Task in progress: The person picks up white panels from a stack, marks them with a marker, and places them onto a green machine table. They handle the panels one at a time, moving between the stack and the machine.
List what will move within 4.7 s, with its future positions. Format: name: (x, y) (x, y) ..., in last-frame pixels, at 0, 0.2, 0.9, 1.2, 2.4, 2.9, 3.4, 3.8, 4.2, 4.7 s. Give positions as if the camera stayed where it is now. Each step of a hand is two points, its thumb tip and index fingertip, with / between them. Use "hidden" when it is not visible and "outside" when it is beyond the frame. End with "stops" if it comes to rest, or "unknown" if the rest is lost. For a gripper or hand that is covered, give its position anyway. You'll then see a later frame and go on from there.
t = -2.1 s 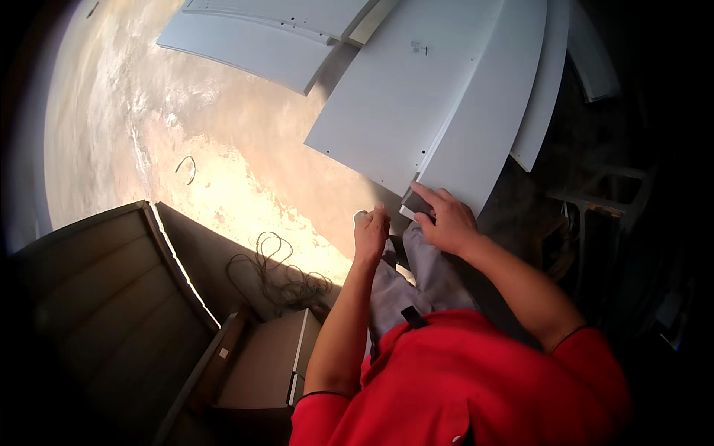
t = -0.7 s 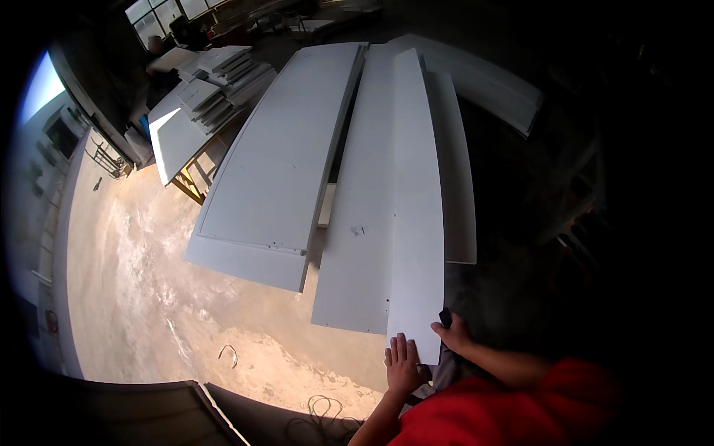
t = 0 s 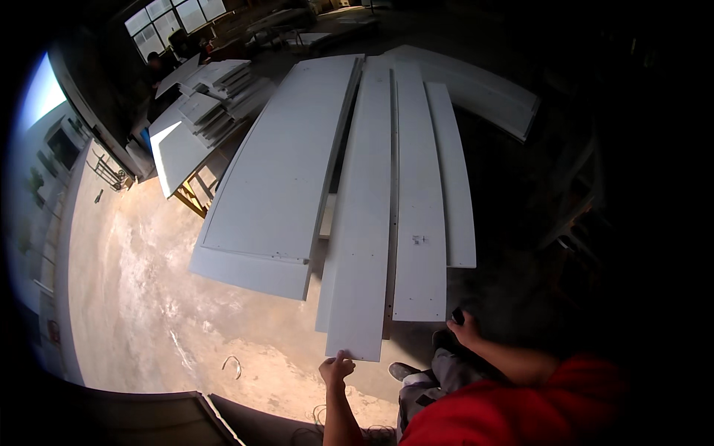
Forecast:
long narrow white panel: (366, 190) (369, 191) (365, 183) (363, 168) (363, 168) (363, 168) hidden hidden hidden hidden
long narrow white panel with label: (419, 184) (419, 184) (420, 184) (417, 187) (420, 160) (400, 160) (379, 162) (375, 163) stops
flat dark metal scraper blade: (457, 317) (461, 316) (451, 307) (445, 318) (456, 235) (433, 227) (408, 213) (435, 233) (469, 263) (448, 276)
left hand: (342, 352)/(345, 358) (353, 358)/(358, 367) (374, 330)/(371, 339) (417, 346)/(400, 325) (372, 297)/(380, 300) (355, 319)/(364, 318) (325, 343)/(335, 333) (349, 345)/(356, 357) (355, 334)/(365, 347) (342, 329)/(321, 333)
right hand: (447, 322)/(455, 320) (449, 321)/(456, 320) (442, 313)/(447, 303) (435, 323)/(441, 321) (419, 250)/(420, 254) (415, 258)/(413, 256) (393, 227)/(394, 229) (422, 241)/(424, 244) (461, 280)/(463, 281) (439, 295)/(443, 297)

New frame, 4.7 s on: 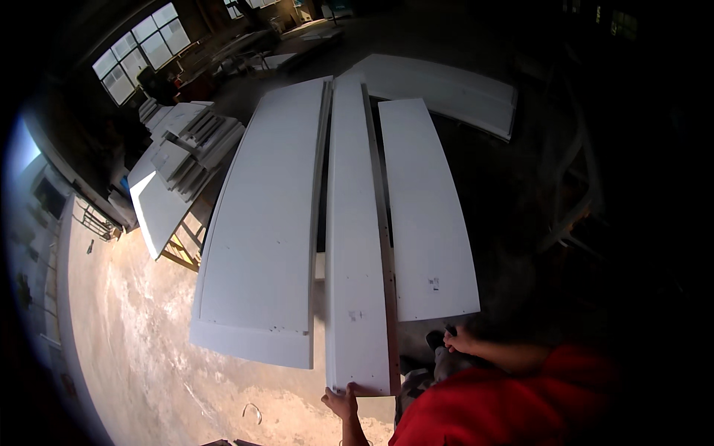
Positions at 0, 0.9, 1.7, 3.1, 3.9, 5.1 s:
long narrow white panel with label: (356, 223) (357, 225) (362, 237) (407, 406) outside hidden
flat dark metal scraper blade: (451, 331) (406, 334) (442, 296) (458, 272) stops
left hand: (352, 385)/(332, 390) (360, 387)/(350, 395) (381, 393)/(393, 386) outside unknown
right hand: (443, 338)/(447, 338) (401, 338)/(410, 337) (426, 299)/(435, 289) (379, 232)/(361, 236) unknown

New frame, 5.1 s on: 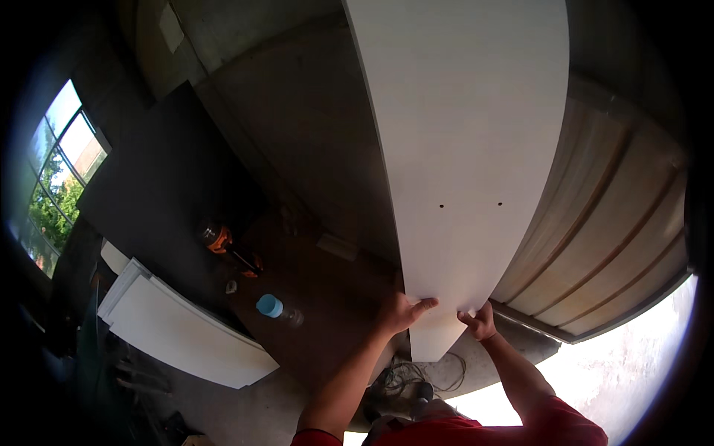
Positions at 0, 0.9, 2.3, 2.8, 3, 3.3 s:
long narrow white panel with label: (463, 184) (446, 159) (469, 267) hidden hidden hidden
left hand: (437, 302)/(425, 273) (416, 300)/(393, 270) outside outside outside outside
right hand: (459, 312)/(461, 299) (472, 300)/(482, 273) (460, 361)/(464, 357) (351, 402)/(351, 399) (353, 409)/(355, 406) (333, 407)/(337, 406)

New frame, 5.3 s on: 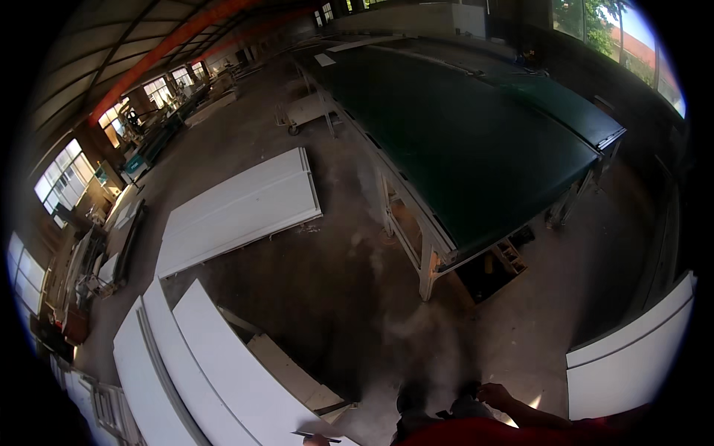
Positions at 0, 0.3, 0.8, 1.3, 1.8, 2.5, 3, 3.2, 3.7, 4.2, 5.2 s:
flat dark metal scraper blade: (316, 436) (411, 375) (669, 227) (657, 195) (660, 174) (676, 212) (677, 207) (671, 182) (657, 167) (635, 135) (585, 96)
left hand: (317, 426)/(308, 431) (404, 379)/(395, 383) (637, 271)/(636, 272) (654, 215)/(654, 217) (654, 194)/(653, 196) (673, 171)/(673, 171) (680, 152)/(678, 157) (675, 143)/(675, 147) (659, 119)/(659, 122) (641, 104)/(641, 104) (591, 66)/(590, 65)
right hand: (477, 396)/(476, 390) (495, 377)/(493, 377) (568, 276)/(551, 280) (644, 237)/(632, 237) (650, 210)/(647, 210) (668, 235)/(667, 236) (671, 229)/(670, 229) (668, 202)/(667, 203) (656, 185)/(655, 186) (634, 149)/(635, 150) (584, 106)/(585, 107)

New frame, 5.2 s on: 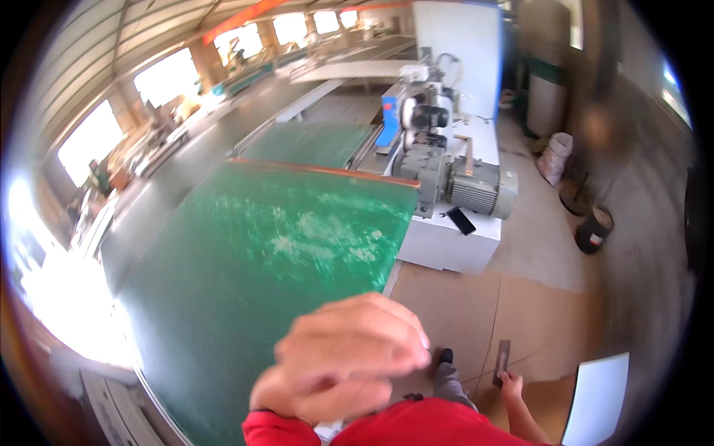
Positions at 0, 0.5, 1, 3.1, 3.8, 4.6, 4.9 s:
flat dark metal scraper blade: (502, 363) (445, 215) (420, 172) (410, 154) stops
left hand: (395, 388)/(416, 366) (380, 118)/(387, 103) (326, 89)/(327, 82) (333, 91)/(325, 80) (312, 113)/(299, 99) (295, 139)/(287, 131) (299, 175)/(294, 170)
right hand: (499, 372)/(497, 376) (449, 220)/(449, 225) (424, 178)/(424, 181) (388, 199)/(385, 197) (381, 205)/(378, 205) (380, 210)/(376, 211) (377, 211)/(374, 211)

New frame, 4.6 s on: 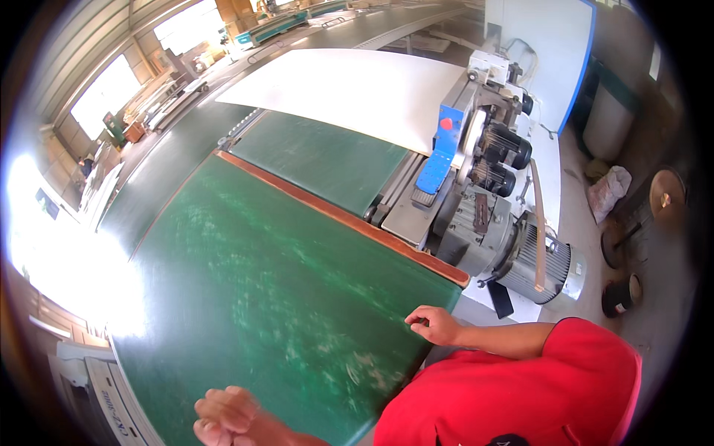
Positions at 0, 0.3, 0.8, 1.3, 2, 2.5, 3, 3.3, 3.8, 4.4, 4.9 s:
large wide white panel: (351, 89) (351, 89) (351, 89) (351, 89) (335, 136) (317, 151) (297, 181) (249, 234) (176, 296) (156, 313) (122, 342)
left hand: outside/(222, 437) (276, 376)/(268, 361) (334, 309)/(327, 297) (373, 280)/(367, 273) (408, 335)/(380, 342) (364, 374)/(346, 391) (346, 423)/(337, 434) outside outside outside outside
right hand: (414, 326)/(409, 322) (410, 327)/(405, 322) (403, 269)/(398, 264) (365, 151)/(363, 146) (415, 127)/(420, 119) (423, 121)/(426, 115) (409, 141)/(413, 140) (396, 152)/(401, 150) (357, 188)/(363, 184) (326, 275)/(325, 261) (252, 349)/(250, 333)

